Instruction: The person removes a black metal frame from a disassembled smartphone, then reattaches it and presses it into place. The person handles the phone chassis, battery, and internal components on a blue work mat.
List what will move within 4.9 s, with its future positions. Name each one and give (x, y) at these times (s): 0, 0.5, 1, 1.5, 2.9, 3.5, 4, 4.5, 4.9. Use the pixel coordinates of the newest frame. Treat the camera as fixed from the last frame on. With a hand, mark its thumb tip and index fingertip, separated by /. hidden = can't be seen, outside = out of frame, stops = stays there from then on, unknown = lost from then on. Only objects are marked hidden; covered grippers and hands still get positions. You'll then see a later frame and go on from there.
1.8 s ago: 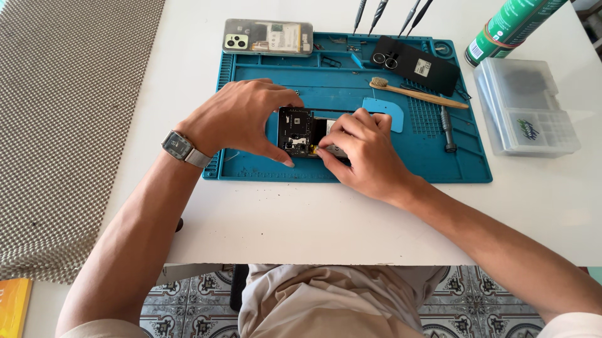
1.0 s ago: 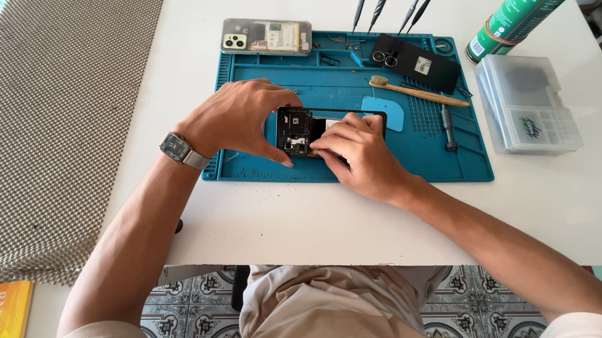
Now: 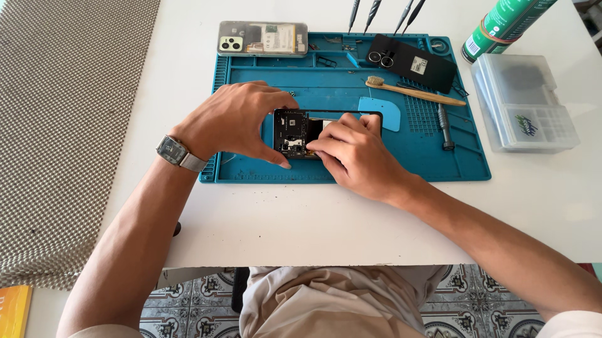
left hand: (282, 170)/(291, 108) (282, 170)/(288, 109) (282, 169)/(289, 108) (282, 169)/(286, 108) (283, 163)/(288, 104) (284, 161)/(286, 110) stops
right hand: (319, 157)/(311, 151) (322, 158)/(309, 157) (320, 164)/(309, 154) (320, 166)/(311, 152) (318, 179)/(311, 153) (324, 169)/(318, 158) stops

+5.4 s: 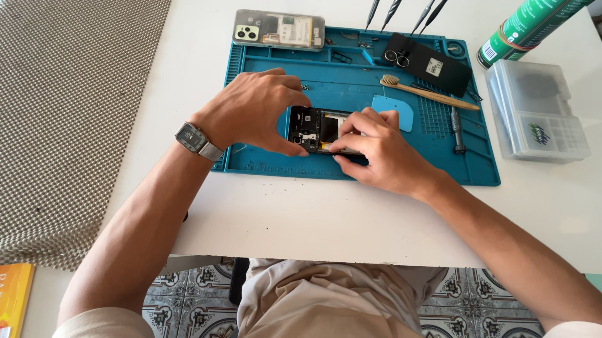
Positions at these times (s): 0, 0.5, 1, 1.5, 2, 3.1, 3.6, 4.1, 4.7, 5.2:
black phone mid-frame: (340, 132) (340, 132) (341, 129) (342, 127) (343, 125) (356, 94) (356, 93) (354, 97) (360, 110) (374, 84)
left hand: (298, 156)/(300, 106) (299, 156)/(300, 104) (300, 154)/(300, 102) (300, 154)/(303, 99) (302, 148)/(300, 94) (317, 105)/(306, 75) (305, 69)/(295, 87) (309, 87)/(302, 84) (320, 107)/(317, 97) (327, 154)/(312, 138)
right hand: (337, 164)/(333, 156) (339, 162)/(340, 155) (356, 161)/(352, 117) (357, 163)/(353, 118) (358, 156)/(356, 117) (374, 130)/(399, 103) (340, 161)/(341, 153) (346, 158)/(347, 149) (368, 136)/(380, 80) (381, 111)/(401, 76)

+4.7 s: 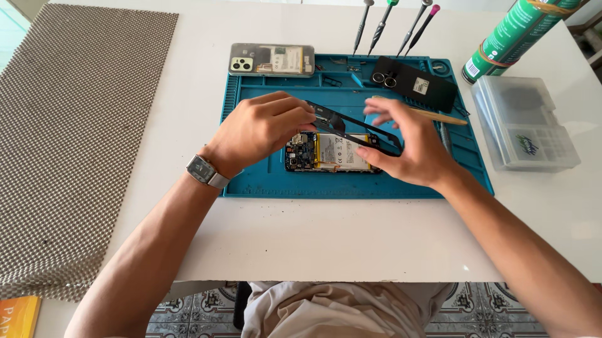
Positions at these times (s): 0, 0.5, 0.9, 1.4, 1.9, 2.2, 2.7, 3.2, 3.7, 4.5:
black phone mid-frame: (350, 130) (362, 104) (333, 151) (331, 151) (333, 150) (333, 149) (332, 149) (333, 148) stops
left hand: (312, 129)/(308, 120) (322, 172)/(307, 158) (298, 147)/(280, 117) (298, 174)/(308, 125) (302, 173)/(303, 129) (303, 171)/(303, 128) (302, 176)/(303, 128) (303, 178)/(301, 125) (305, 172)/(303, 122) (307, 173)/(304, 120)
right hand: (359, 153)/(367, 101) (370, 129)/(386, 96) (347, 183)/(343, 140) (345, 182)/(341, 146) (350, 178)/(342, 145) (349, 177)/(341, 158) (335, 181)/(328, 165) (347, 176)/(338, 147) (338, 181)/(331, 167) (332, 177)/(328, 170)

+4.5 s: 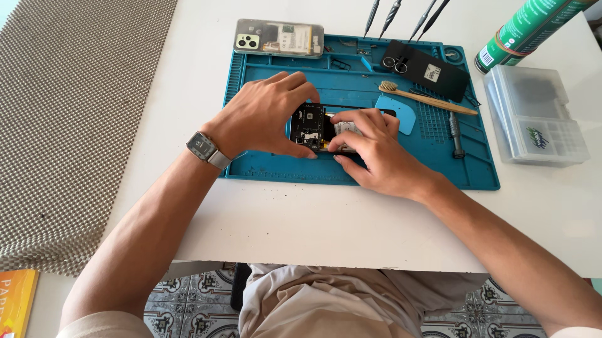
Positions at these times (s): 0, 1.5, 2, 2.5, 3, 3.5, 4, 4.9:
black phone mid-frame: (342, 130) (339, 127) (328, 96) (326, 104) (325, 106) (324, 106) (324, 106) (332, 79)
small flex cable with side button: (335, 151) (335, 151) (335, 151) (327, 148) hidden hidden hidden (361, 122)
left hand: (311, 158)/(310, 103) (313, 152)/(310, 98) (306, 113)/(290, 79) (303, 114)/(284, 92) (302, 133)/(286, 88) (300, 129)/(290, 83) (300, 129)/(291, 86) (299, 76)/(288, 92)
right hand: (336, 164)/(333, 157) (354, 160)/(347, 143) (346, 150)/(353, 132) (330, 157)/(330, 148) (326, 151)/(323, 144) (318, 146)/(326, 145) (319, 150)/(330, 148) (363, 121)/(359, 122)

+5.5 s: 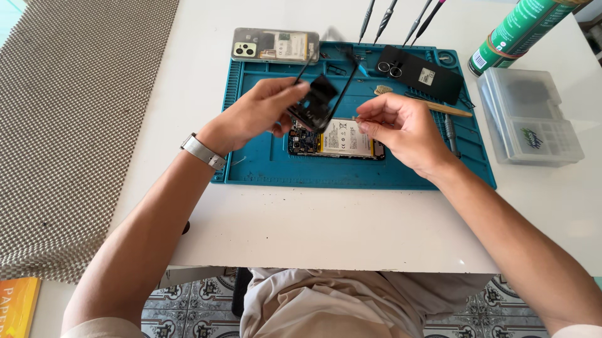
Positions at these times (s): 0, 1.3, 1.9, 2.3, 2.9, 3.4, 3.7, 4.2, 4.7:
black phone mid-frame: (325, 84) (412, 110) (411, 123) (359, 145) (344, 165) (352, 149) (355, 148) stops
small flex cable with side button: (357, 118) hidden (364, 105) (361, 111) (362, 111) (350, 124) (349, 124) hidden hidden
left hand: (303, 85)/(306, 111) (316, 130)/(331, 150) (318, 139)/(332, 157) (319, 143)/(314, 149) (316, 156)/(325, 146) (323, 138)/(327, 132) (328, 138)/(333, 133) (330, 135)/(334, 135) (335, 140)/(337, 141)
right hand: (361, 125)/(358, 115) (377, 103)/(390, 82) (369, 108)/(377, 97) (370, 115)/(364, 106) (374, 114)/(373, 94) (354, 134)/(352, 115) stops

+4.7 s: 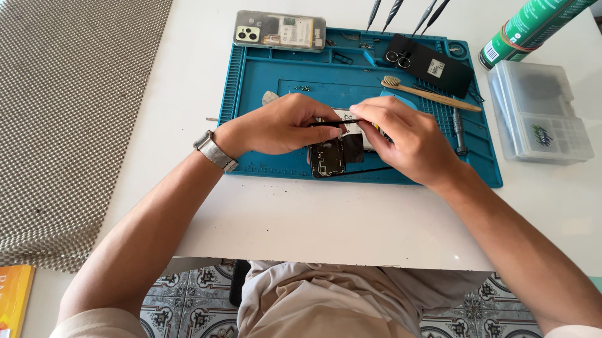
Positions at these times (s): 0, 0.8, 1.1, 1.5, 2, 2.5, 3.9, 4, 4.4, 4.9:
black phone mid-frame: (363, 146) (363, 150) (359, 152) (354, 151) stops
left hand: (338, 135)/(341, 136) (340, 137)/(341, 135) (338, 135)/(340, 136) (343, 133)/(338, 124) (344, 127)/(345, 122) (346, 128)/(343, 123) (340, 130)/(345, 124) (340, 130)/(346, 122) (341, 130)/(346, 122) (339, 128)/(340, 118)
right hand: (361, 125)/(356, 108) (361, 130)/(360, 103) (359, 134)/(357, 108) (356, 133)/(355, 108) (354, 128)/(355, 108) (357, 131)/(355, 115) (355, 129)/(352, 113) (354, 130)/(351, 115) (355, 128)/(352, 115) (355, 132)/(346, 116)

